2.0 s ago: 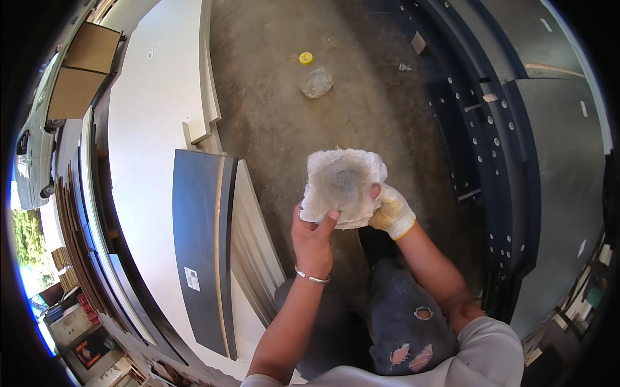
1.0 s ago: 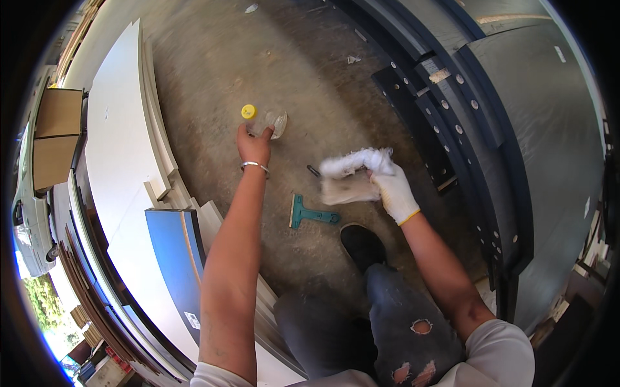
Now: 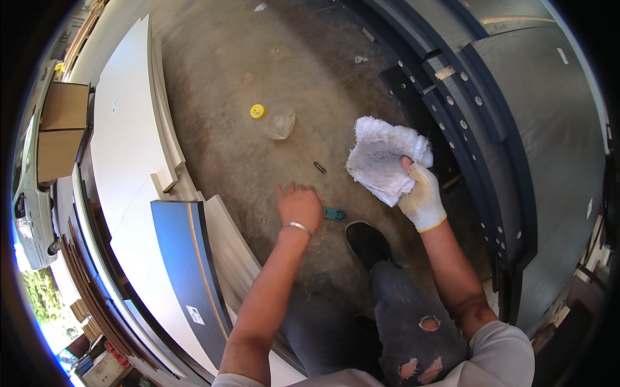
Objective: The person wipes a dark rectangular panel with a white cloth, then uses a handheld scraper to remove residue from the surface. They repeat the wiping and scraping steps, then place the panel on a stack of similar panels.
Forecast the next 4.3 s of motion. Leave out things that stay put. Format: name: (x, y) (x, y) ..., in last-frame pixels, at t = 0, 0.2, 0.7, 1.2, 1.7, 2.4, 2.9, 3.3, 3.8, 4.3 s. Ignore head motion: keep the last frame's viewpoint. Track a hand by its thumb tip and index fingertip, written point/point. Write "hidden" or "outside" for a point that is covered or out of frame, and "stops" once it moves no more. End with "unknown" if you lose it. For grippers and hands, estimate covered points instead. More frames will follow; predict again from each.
white cloth: (386, 159) (388, 157) (389, 150) (391, 145) (368, 151) (355, 160) (349, 161) (324, 160) (182, 275) (183, 202)
clear plastic bottle with yellow cap: (277, 122) (277, 122) (277, 122) (277, 122) (276, 113) (277, 144) (274, 152) (247, 176) stops
dark rectangular panel: (190, 271) (190, 271) (190, 271) (190, 271) (190, 271) (190, 271) (190, 271) (190, 271) (199, 319) (198, 319)
left hand: (308, 210)/(312, 182) (339, 193)/(347, 170) (304, 160)/(302, 132) (314, 181)/(301, 151) (281, 128)/(267, 116) (277, 149)/(284, 139) (285, 153)/(264, 141) (281, 310)/(275, 301) (263, 337)/(243, 325) (264, 335)/(245, 323)
right hand: (405, 157)/(394, 147) (406, 156)/(395, 144) (415, 149)/(402, 136) (424, 147)/(404, 133) (381, 157)/(372, 142) (375, 151)/(360, 142) (386, 148)/(359, 138) (354, 161)/(327, 136) (200, 289)/(190, 278) (189, 221)/(181, 197)

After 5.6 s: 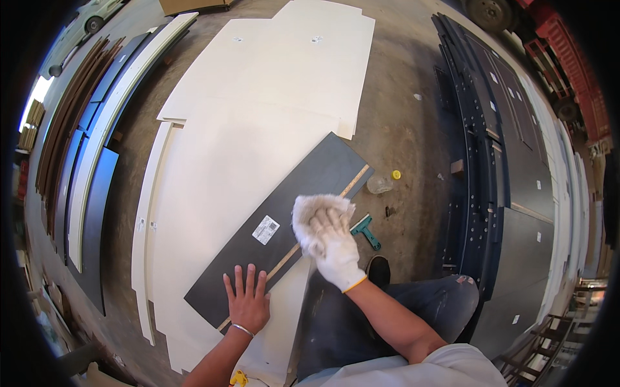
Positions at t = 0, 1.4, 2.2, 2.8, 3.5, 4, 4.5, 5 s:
white cloth: (320, 219) (319, 208) (369, 160) (378, 135) (244, 222) (208, 280) (186, 257) (208, 320)
dark rectangular panel: (278, 232) (276, 229) (273, 233) (271, 239) (266, 248) (270, 245) (263, 246) (263, 240)
left hand: (266, 296)/(262, 273) (263, 294)/(259, 271) (266, 292)/(263, 269) (272, 288)/(272, 265) (279, 286)/(279, 264) (279, 285)/(275, 260) (283, 282)/(282, 260) (282, 278)/(281, 257)
right hand: (313, 234)/(313, 211) (312, 224)/(314, 202) (349, 192)/(354, 176) (370, 157)/(375, 147) (256, 234)/(242, 231) (223, 291)/(209, 283) (196, 252)/(192, 250) (220, 327)/(214, 329)

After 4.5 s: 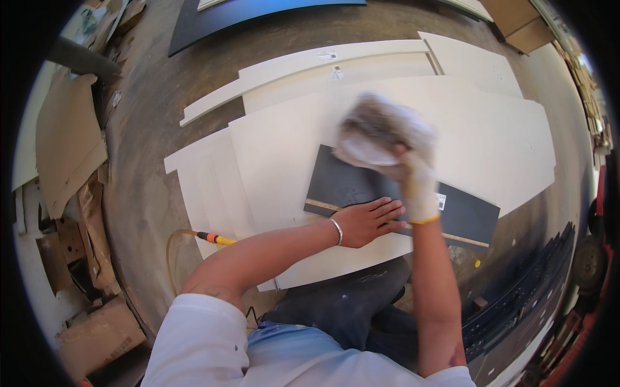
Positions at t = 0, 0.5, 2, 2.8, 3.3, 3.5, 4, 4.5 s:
white cloth: (380, 134) (297, 180) (335, 217) (379, 220) (396, 228) (474, 242) (480, 241) (485, 239)
dark rectangular panel: (397, 195) (404, 195) (415, 203) (414, 201) (412, 200) (410, 198) (410, 196) (411, 192)
left hand: (378, 231)/(400, 220) (383, 229)/(405, 219) (351, 160)/(366, 147) (345, 164)/(368, 150) (349, 161)/(362, 145) (350, 162)/(363, 145) stops
right hand: (399, 145)/(389, 137) (300, 199)/(286, 191) (334, 241)/(327, 226) (363, 237)/(370, 219) (394, 243)/(400, 228) (451, 245)/(458, 234) (464, 247)/(472, 237) (480, 244)/(475, 245)

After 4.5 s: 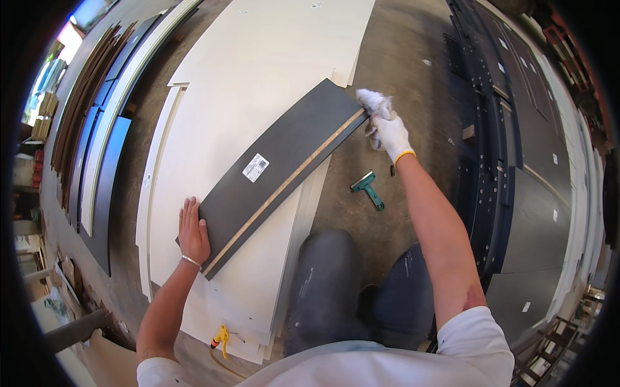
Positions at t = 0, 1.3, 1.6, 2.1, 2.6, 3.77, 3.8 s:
white cloth: (375, 104) (401, 175) (385, 144) (318, 130) (341, 108) (291, 199) (280, 212)
dark rectangular panel: (267, 174) (263, 158) (273, 180) (275, 186) (276, 186) (279, 179) (281, 179)
left hand: (201, 219)/(196, 201) (247, 143)/(241, 143) (233, 182)/(225, 168) (225, 214)/(208, 193) stops
right hand: (375, 114)/(378, 119) (421, 185)/(401, 164) (383, 172)/(380, 145) (308, 144)/(307, 128) (331, 125)/(335, 106) (307, 211)/(296, 190) (291, 229)/(274, 211)

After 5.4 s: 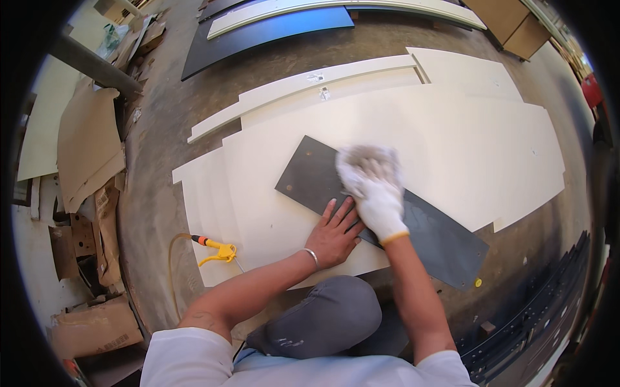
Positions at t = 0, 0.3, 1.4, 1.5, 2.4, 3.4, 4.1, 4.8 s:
white cloth: (367, 167) (363, 164) (407, 206) (406, 220) (292, 196) (410, 233) (405, 219) (445, 233)
dark rectangular panel: (387, 208) (386, 205) (373, 198) (373, 200) (381, 212) (394, 200) (405, 202) (401, 204)
left hand: (354, 240)/(363, 218) (357, 240)/(367, 217) (349, 226)/(360, 208) (345, 209)/(355, 187) (334, 168)/(340, 131) (332, 167)/(337, 132) (325, 163)/(333, 135) (329, 157)/(332, 134)
right hand: (362, 191)/(365, 171) (358, 187)/(358, 168) (403, 225)/(393, 206) (402, 238)/(393, 220) (289, 217)/(284, 199) (399, 256)/(402, 233) (384, 237)/(394, 214) (423, 236)/(441, 222)

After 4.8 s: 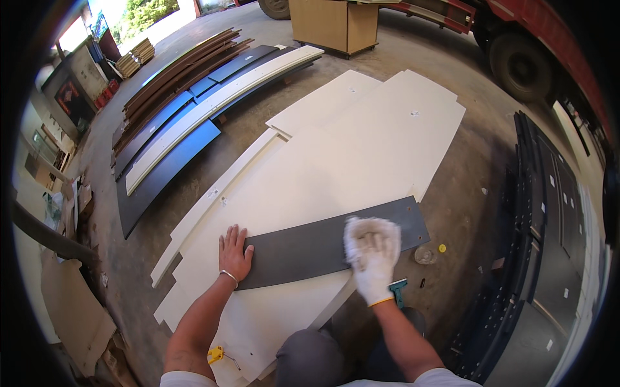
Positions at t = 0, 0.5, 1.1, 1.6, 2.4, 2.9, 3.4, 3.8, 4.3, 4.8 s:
white cloth: (372, 240) (396, 228) (304, 234) (314, 249) (420, 237) (425, 233) (430, 220) (383, 208) (415, 222) (447, 245)
dark rectangular panel: (327, 246) (326, 245) (338, 238) (338, 240) (330, 245) (331, 244) (331, 247) (325, 250) (331, 244) (331, 238)
left hand: (250, 247)/(243, 230) (244, 249)/(245, 230) (243, 249)/(246, 230) (241, 246)/(245, 229) (240, 245)/(244, 228) (240, 248)/(244, 230) (244, 250)/(248, 232) (243, 250)/(247, 232) (237, 248)/(241, 230) (250, 249)/(252, 227)
right hand: (355, 256)/(362, 235) (378, 238)/(387, 224) (295, 251)/(291, 235) (312, 263)/(310, 247) (402, 250)/(411, 236) (409, 243)/(420, 230) (423, 223)/(421, 227) (371, 219)/(371, 207) (401, 232)/(408, 218) (445, 258)/(444, 253)

